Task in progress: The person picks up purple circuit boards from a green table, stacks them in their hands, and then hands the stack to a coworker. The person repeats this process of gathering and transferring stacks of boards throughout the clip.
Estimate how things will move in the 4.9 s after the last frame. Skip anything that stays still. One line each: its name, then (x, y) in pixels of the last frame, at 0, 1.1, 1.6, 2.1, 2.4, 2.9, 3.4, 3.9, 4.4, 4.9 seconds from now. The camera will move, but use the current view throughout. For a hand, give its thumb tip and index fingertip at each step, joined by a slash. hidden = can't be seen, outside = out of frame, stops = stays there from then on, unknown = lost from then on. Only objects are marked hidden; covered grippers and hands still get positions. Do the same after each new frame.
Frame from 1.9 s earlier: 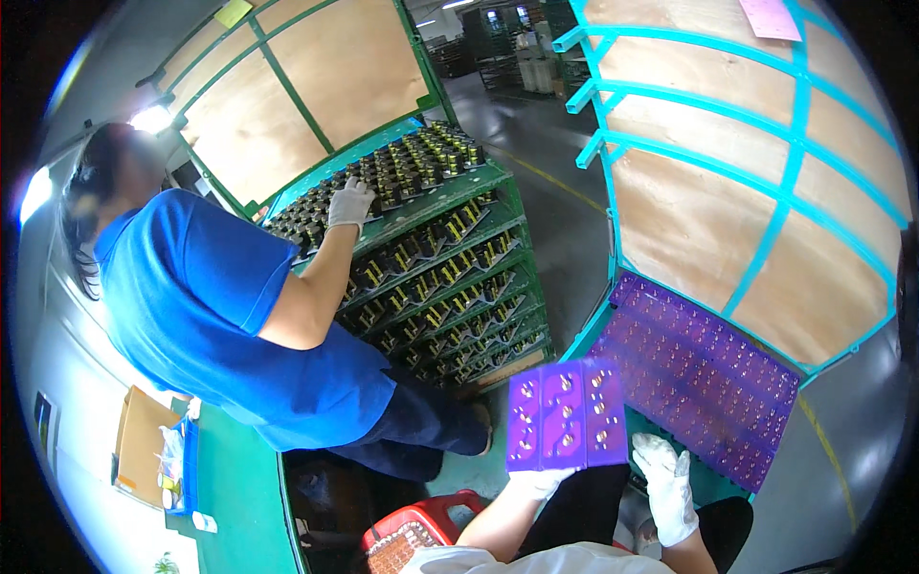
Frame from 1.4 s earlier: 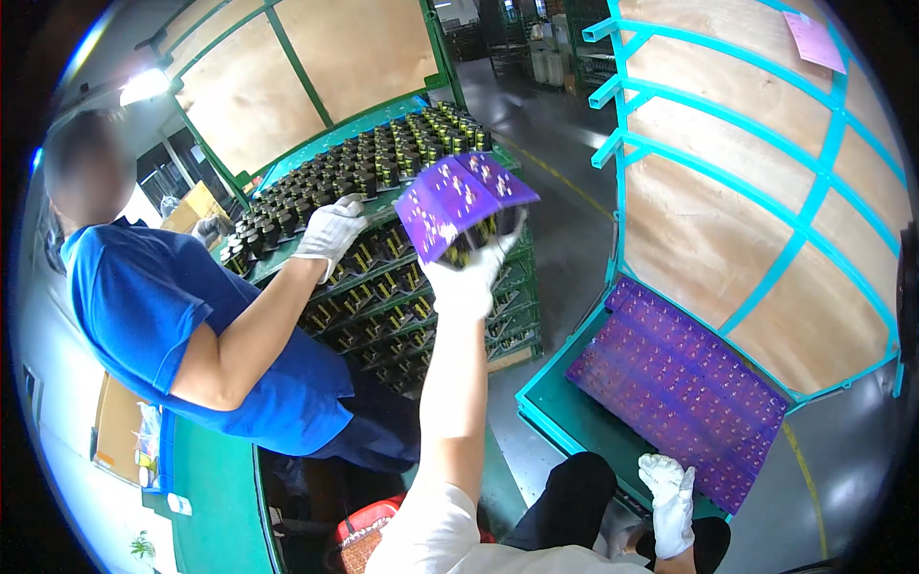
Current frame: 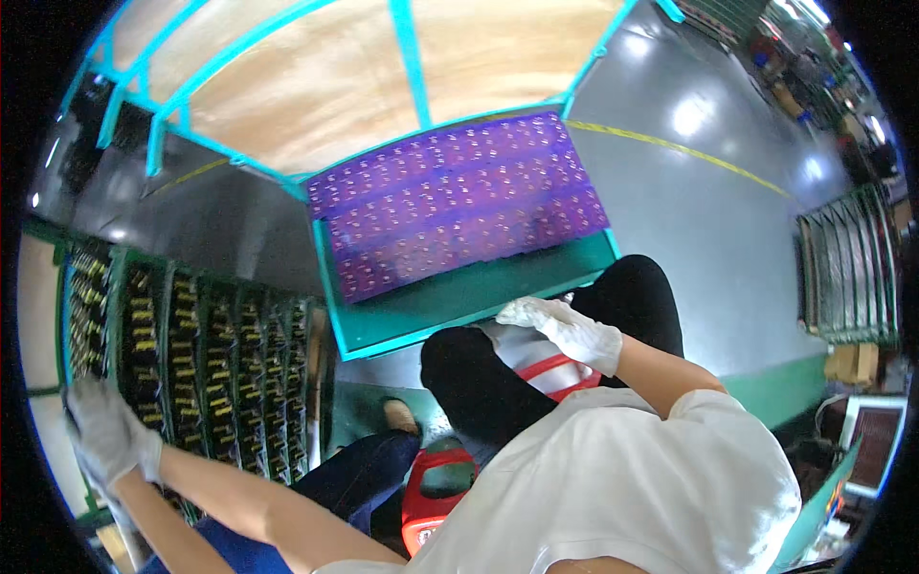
stack of purple circuit boards: (564, 220) (564, 220) (572, 223) (571, 215) (573, 215) (605, 200) (617, 203) (649, 312) (619, 356) (574, 402)
left hand: (89, 420)/(82, 387) (534, 289)/(531, 294) (544, 262)/(546, 267) (552, 255)/(552, 253) (553, 248)/(556, 244) (589, 231)/(593, 224) (571, 242)/(557, 216) (599, 369)/(576, 303) (545, 406)/(532, 341) (485, 434)/(476, 387)
right hand: (527, 318)/(506, 321) (622, 260)/(625, 258) (583, 249)/(601, 223) (583, 235)/(589, 221) (588, 240)/(594, 230) (618, 229)/(620, 219) (611, 240)/(624, 207) (650, 318)/(652, 269) (626, 365)/(643, 331) (595, 443)/(616, 329)

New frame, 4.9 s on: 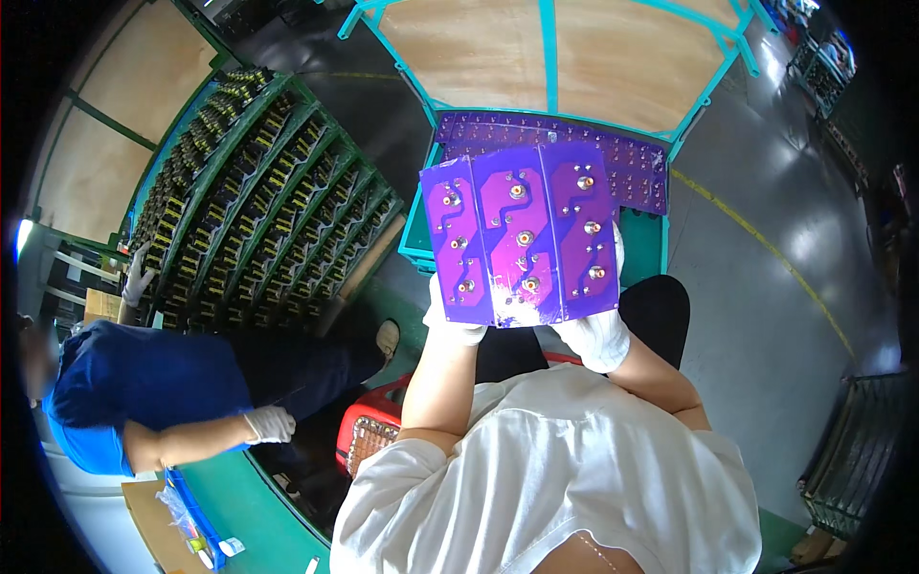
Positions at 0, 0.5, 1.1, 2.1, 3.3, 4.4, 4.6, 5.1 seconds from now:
stack of purple circuit boards: (521, 234) (481, 245) (446, 261) (397, 236) (191, 243) hidden hidden hidden
left hand: (457, 261)/(471, 228) (433, 249)/(449, 223) (419, 253)/(435, 225) (403, 252)/(385, 225) (172, 273)/(175, 237) (553, 275)/(551, 283) (550, 268)/(540, 268) (574, 254)/(572, 259)
right hand: (529, 301)/(579, 216) (491, 306)/(527, 217) (458, 322)/(470, 228) (487, 298)/(489, 226) (553, 306)/(554, 277) (565, 297)/(576, 293) (584, 285)/(604, 274) (594, 259)/(620, 248)

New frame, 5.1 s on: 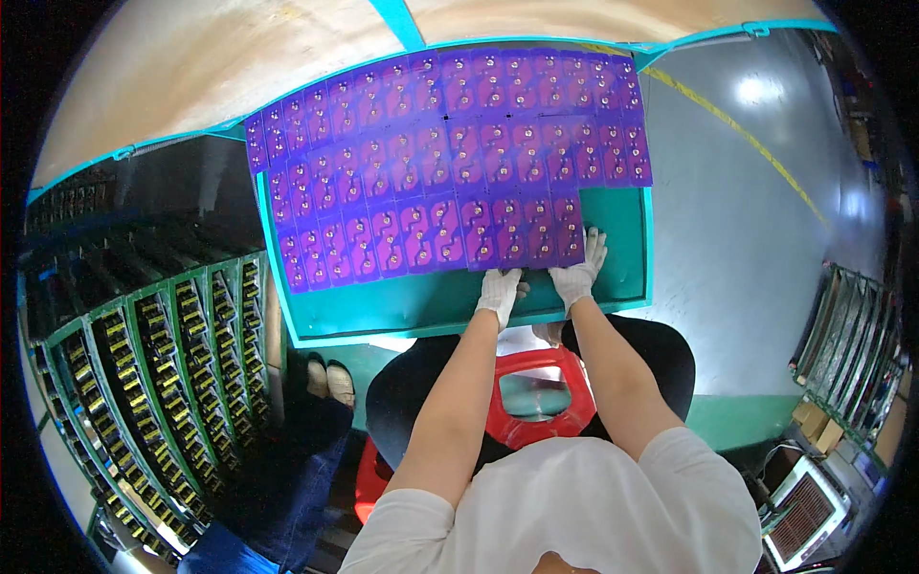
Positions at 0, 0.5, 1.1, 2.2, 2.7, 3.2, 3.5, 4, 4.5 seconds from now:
stack of purple circuit boards: (524, 230) (548, 241) outside outside outside outside outside outside outside
left hand: (519, 265)/(516, 263) (539, 269)/(534, 262) (506, 566)/(466, 512) outside outside outside outside (411, 562)/(417, 547) outside
right hand: (546, 252)/(582, 226) (554, 240)/(572, 219) (587, 443)/(598, 410) (555, 549)/(564, 557) outside outside outside outside outside

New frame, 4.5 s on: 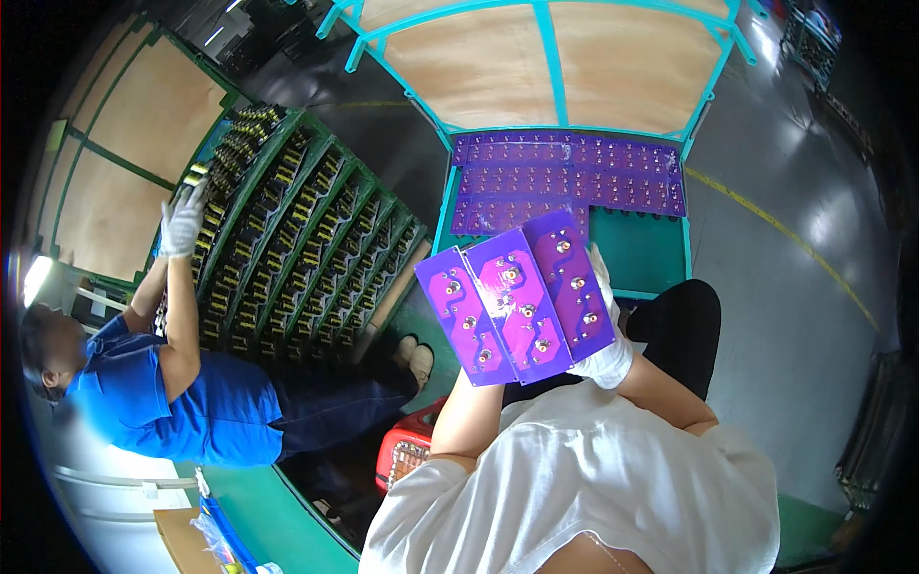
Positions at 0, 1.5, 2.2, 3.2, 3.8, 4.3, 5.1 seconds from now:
stack of purple circuit boards: (515, 298) (302, 227) (270, 215) (151, 242) hidden hidden hidden
left hand: (473, 294)/(489, 265) (286, 249)/(295, 221) (243, 241)/(255, 214) (277, 215)/(293, 185) (607, 310)/(609, 320) (574, 294)/(577, 304) (665, 480)/(798, 454)
right hand: (527, 337)/(529, 274) (574, 302)/(578, 272) (565, 310)/(570, 283) (557, 334)/(545, 313) (590, 362)/(600, 352) (578, 342)/(585, 338) (587, 346)/(592, 340)

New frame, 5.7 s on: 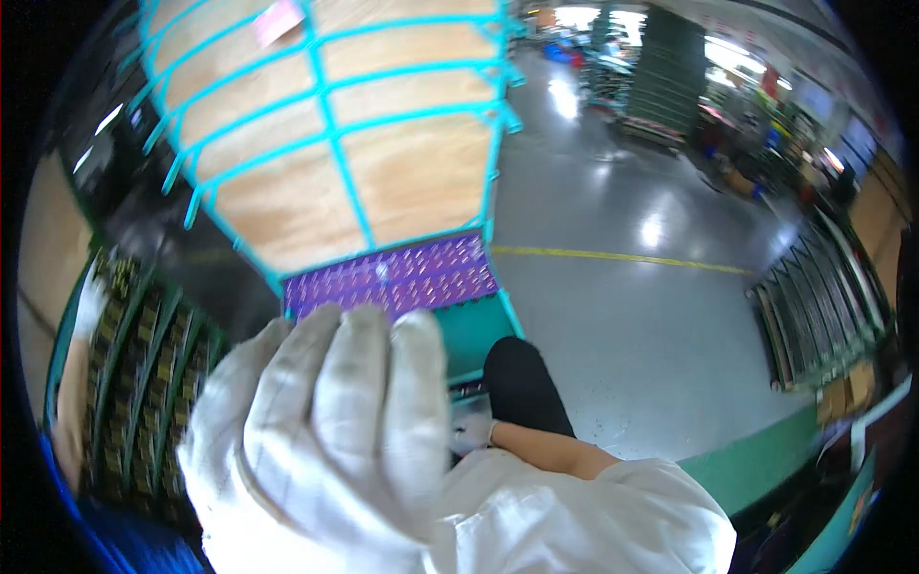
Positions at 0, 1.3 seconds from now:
left hand: (463, 426)/(458, 356) (439, 368)/(439, 372)

